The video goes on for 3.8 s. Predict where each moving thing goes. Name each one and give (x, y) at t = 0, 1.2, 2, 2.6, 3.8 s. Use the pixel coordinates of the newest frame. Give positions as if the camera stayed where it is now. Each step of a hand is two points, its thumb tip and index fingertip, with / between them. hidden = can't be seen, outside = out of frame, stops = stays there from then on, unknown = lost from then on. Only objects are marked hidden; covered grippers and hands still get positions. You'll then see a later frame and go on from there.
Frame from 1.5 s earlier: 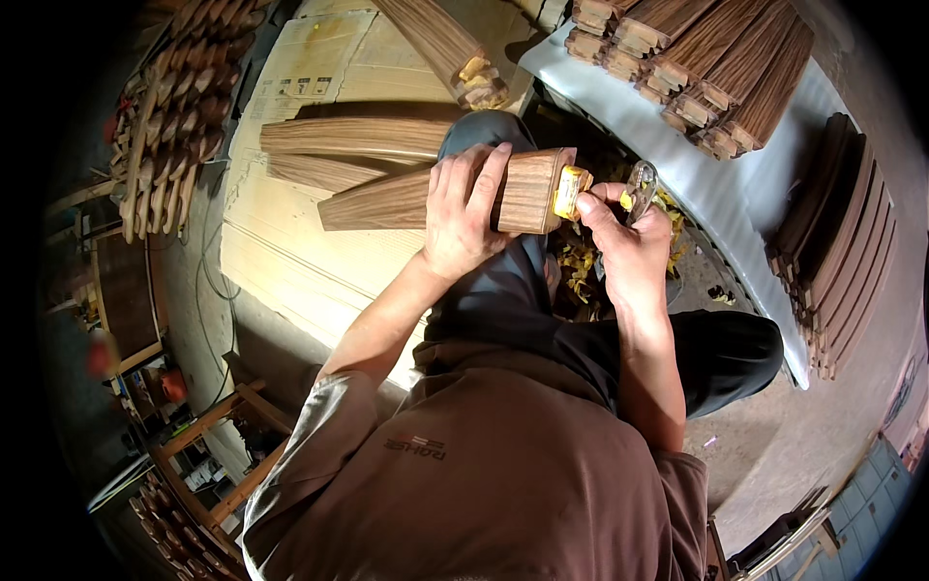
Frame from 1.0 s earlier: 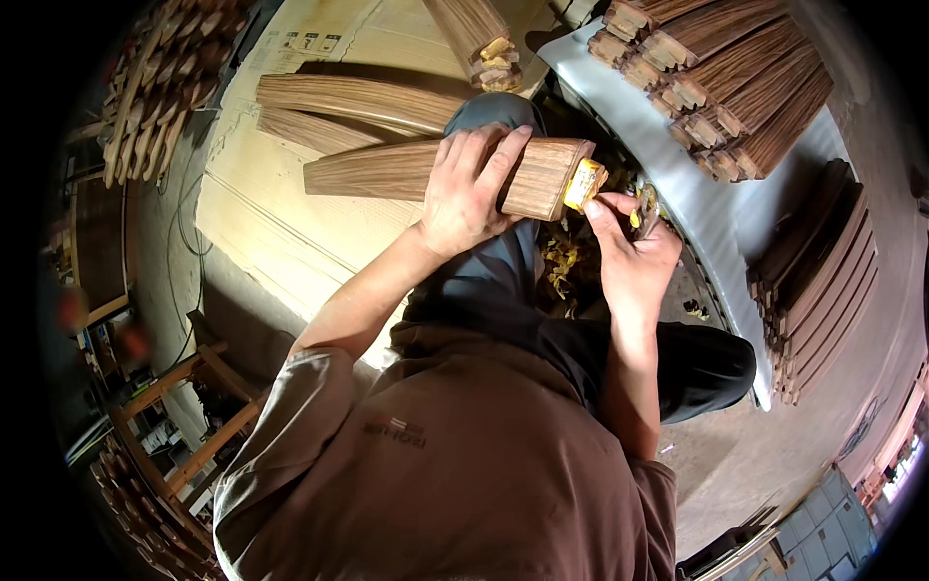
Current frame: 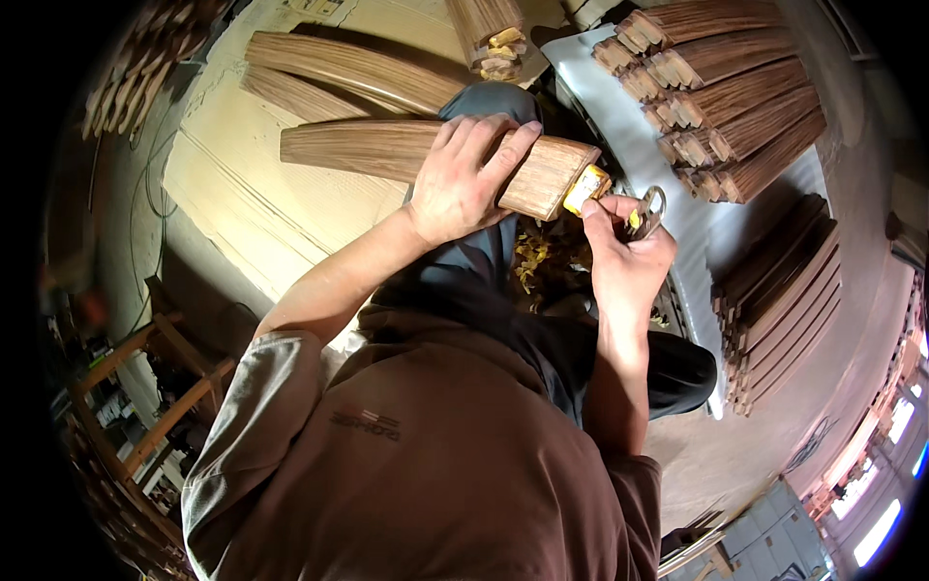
curved wooden rail: (436, 155) (419, 142) (414, 139) (414, 139) (436, 147)
metal utility knife: (643, 218) (676, 233) (614, 223) (599, 224) (601, 249)
yellow tape strip: (586, 189) (592, 183) (581, 180) (583, 185) (564, 220)
left hand: (513, 195)/(539, 123) (500, 191)/(548, 117) (494, 190)/(546, 116) (500, 189)/(546, 119) (505, 189)/(534, 125)
right hand: (588, 204)/(592, 203) (648, 206)/(655, 208) (610, 198)/(598, 168) (591, 188)/(599, 164) (574, 243)/(570, 234)

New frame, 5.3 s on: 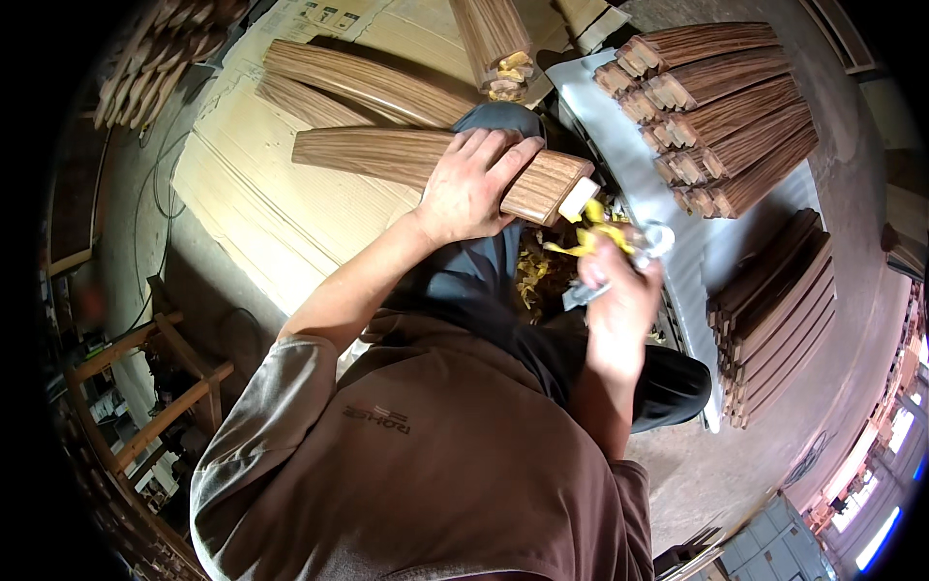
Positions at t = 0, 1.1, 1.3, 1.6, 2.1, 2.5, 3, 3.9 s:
curved wooden rail: (436, 164) (440, 189) (431, 187) (419, 191) (424, 186) (424, 186) (424, 186) (411, 185)
metal utility knife: (624, 261) (652, 275) (655, 271) (650, 267) (601, 277) (645, 264) (666, 282) (561, 266)
yellow tape strip: (592, 235) (610, 268) (610, 266) (609, 257) (587, 298) hidden hidden hidden
left hand: (514, 203)/(539, 136) (512, 261)/(528, 259) (501, 265)/(515, 261) (496, 296)/(497, 293) (587, 283)/(606, 275) (589, 271)/(603, 259) (611, 306)/(614, 301) (366, 185)/(375, 133)
right hand: (605, 244)/(610, 236) (609, 259)/(613, 266) (614, 253)/(620, 257) (604, 254)/(610, 253) (583, 289)/(595, 282) (635, 264)/(638, 254) (657, 265)/(647, 274) (517, 256)/(519, 263)

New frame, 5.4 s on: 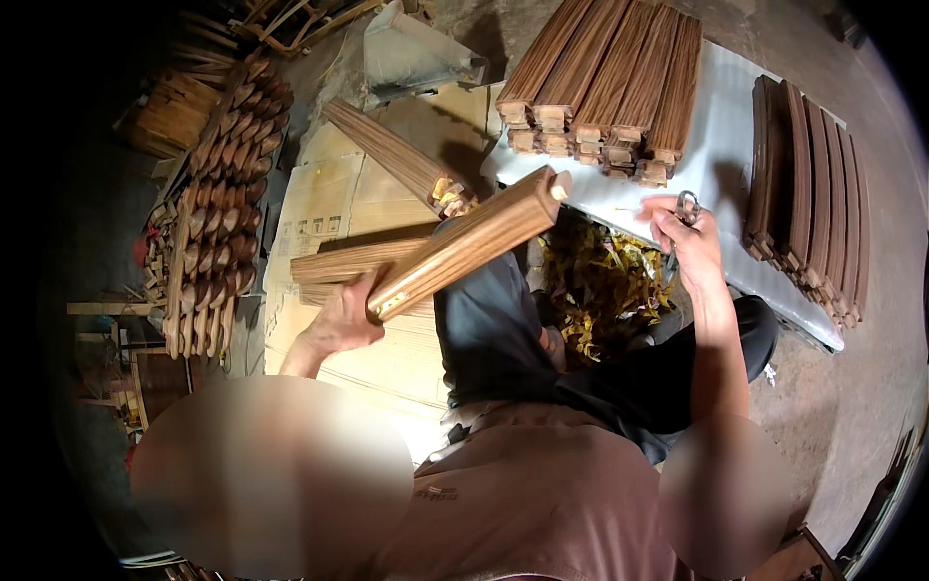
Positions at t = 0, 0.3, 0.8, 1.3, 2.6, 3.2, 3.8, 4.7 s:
curved wooden rail: (462, 247) (440, 203) (584, 24) (769, 202) (776, 148) (778, 154) (788, 202) (783, 204)
metal utility knife: (682, 221) (635, 251) (767, 212) (755, 311) (754, 230) (753, 277) (748, 329) (803, 195)
small yellow tape scrap: (389, 304) hidden hidden hidden hidden hidden (787, 204) (785, 199)
left hand: (370, 327)/(374, 281) (376, 190)/(403, 155) (628, 84)/(679, 40) (576, 260)/(593, 244) (486, 252)/(496, 237) (567, 259)/(578, 240) (767, 224)/(762, 189) (779, 271)/(762, 234)
right hand: (654, 210)/(644, 207) (593, 259)/(603, 173) (724, 215)/(760, 175) (736, 308)/(760, 316) (760, 218)/(766, 210) (775, 244)/(786, 231) (746, 324)/(754, 327) (801, 177)/(798, 188)

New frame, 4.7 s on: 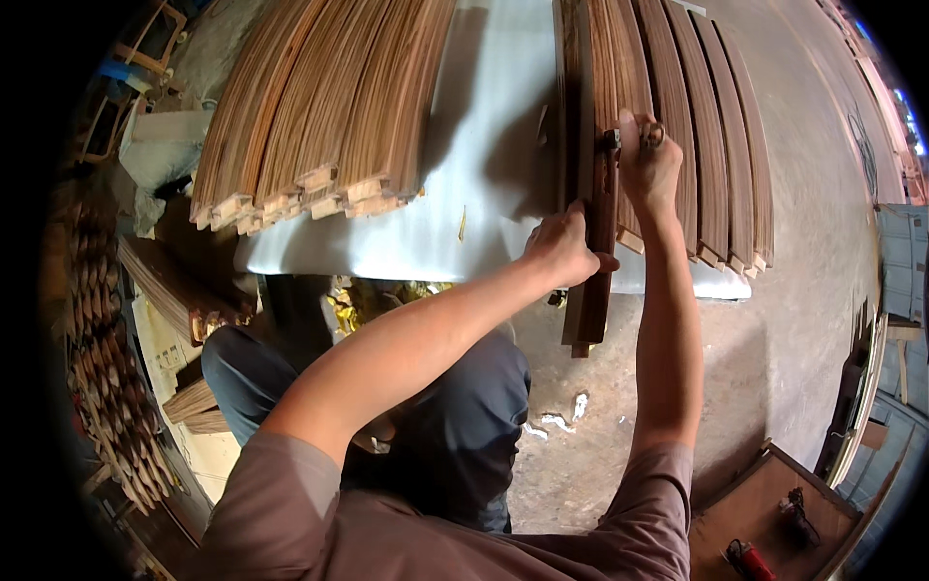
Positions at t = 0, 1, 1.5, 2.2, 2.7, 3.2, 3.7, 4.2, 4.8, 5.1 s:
curved wooden rail: (598, 167) (616, 170) (604, 158) (594, 93) (481, 130) stops
curved wooden rail: (208, 421) (208, 421) (208, 421) (208, 421) (208, 421) (208, 421) (220, 429) (190, 441) (196, 457) (196, 453)
metal utility knife: (636, 138) (725, 381) (575, 365) (610, 266) (605, 277) (448, 178) (437, 371) (233, 392) (247, 399) (224, 376)
yellow tape strip: hidden hidden hidden hidden hidden (292, 397) (271, 412) (190, 389) (220, 388) (225, 384)
small yellow tape scrap: (604, 153) (619, 386) hidden hidden hidden hidden hidden hidden hidden hidden
left hand: (614, 266)/(580, 211) (638, 332)/(641, 337) (605, 246)/(572, 168) (597, 148)/(557, 108) (324, 298)/(316, 303) (269, 424)/(261, 412) (259, 417)/(247, 392) (220, 425)/(183, 378) (241, 415)/(194, 384) (247, 409)/(199, 376)
right hand: (627, 112)/(627, 128) (759, 377)/(730, 362) (585, 332)/(569, 327) (587, 243)/(596, 248) (579, 263)/(583, 274) (424, 209)/(439, 215) (429, 379)/(445, 381) (224, 409)/(230, 395) (228, 389)/(235, 388) (224, 384)/(232, 389)

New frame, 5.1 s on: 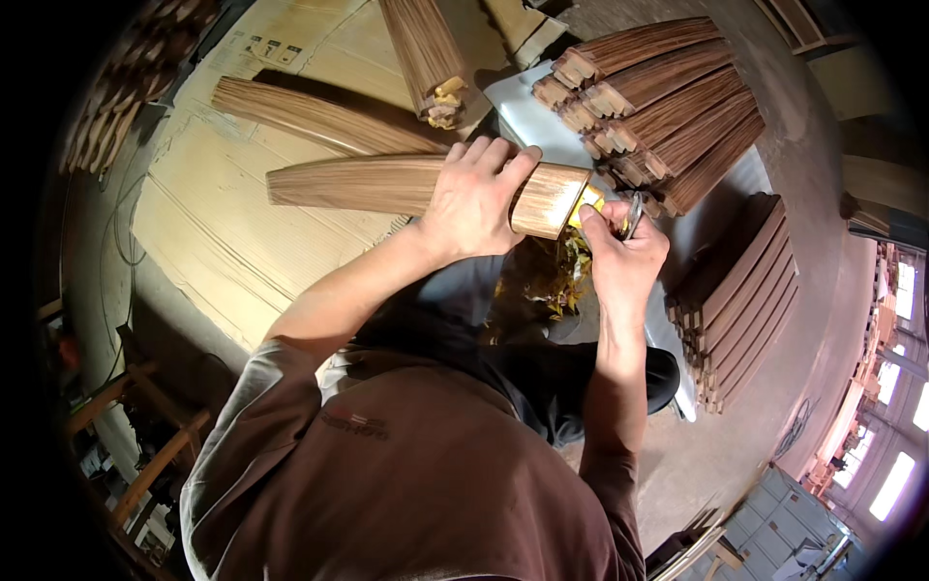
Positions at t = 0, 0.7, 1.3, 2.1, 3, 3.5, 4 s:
curved wooden rail: (428, 186) (418, 192) (406, 182) (410, 182) (438, 194) stops
metal utility knife: (630, 219) (644, 231) (717, 290) (570, 277) (600, 237) (608, 237) (586, 223)
yellow tape strip: (586, 206) (564, 230) (564, 246) (547, 245) (540, 248) stops
left hand: (519, 220)/(536, 154) (478, 245)/(533, 183) (478, 252)/(530, 203) (469, 248)/(519, 199) (468, 251)/(508, 193) (473, 253)/(504, 198) (470, 250)/(497, 196)
right hand: (591, 207)/(595, 219) (627, 211)/(624, 207) (683, 256)/(670, 267) (581, 250)/(571, 229) (560, 232)/(570, 235) (580, 239)/(581, 243) (566, 230)/(568, 238)

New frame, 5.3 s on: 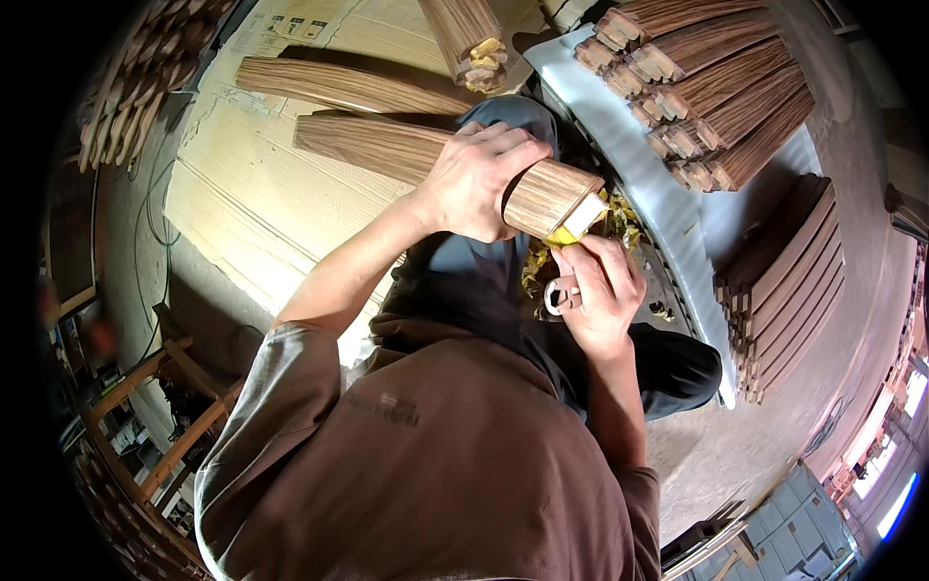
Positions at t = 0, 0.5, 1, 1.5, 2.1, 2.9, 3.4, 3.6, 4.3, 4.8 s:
curved wooden rail: (443, 163) (445, 161) (438, 151) (338, 95) (408, 173) (422, 166) (418, 179) (415, 185) stops
metal utility knife: (566, 293) (721, 214) (640, 237) (626, 257) (606, 224) (603, 211) (573, 251) (568, 264) (565, 251) (573, 252)
yellow tape strip: (578, 222) (692, 159) hidden hidden hidden hidden hidden hidden hidden hidden
left hand: (512, 214)/(546, 154) (506, 214)/(546, 150) (377, 160)/(391, 104) (239, 28)/(274, 9) (336, 122)/(357, 133) (483, 210)/(506, 146) (481, 220)/(472, 162) (478, 217)/(465, 177) stops
right hand: (561, 252)/(570, 251) (711, 187)/(720, 191) (644, 243)/(647, 242) (601, 235)/(607, 214) (554, 214)/(567, 203) (568, 203)/(561, 204) (542, 239)/(549, 228) (538, 245)/(548, 239) (545, 254)/(551, 253) (536, 247)/(549, 243)

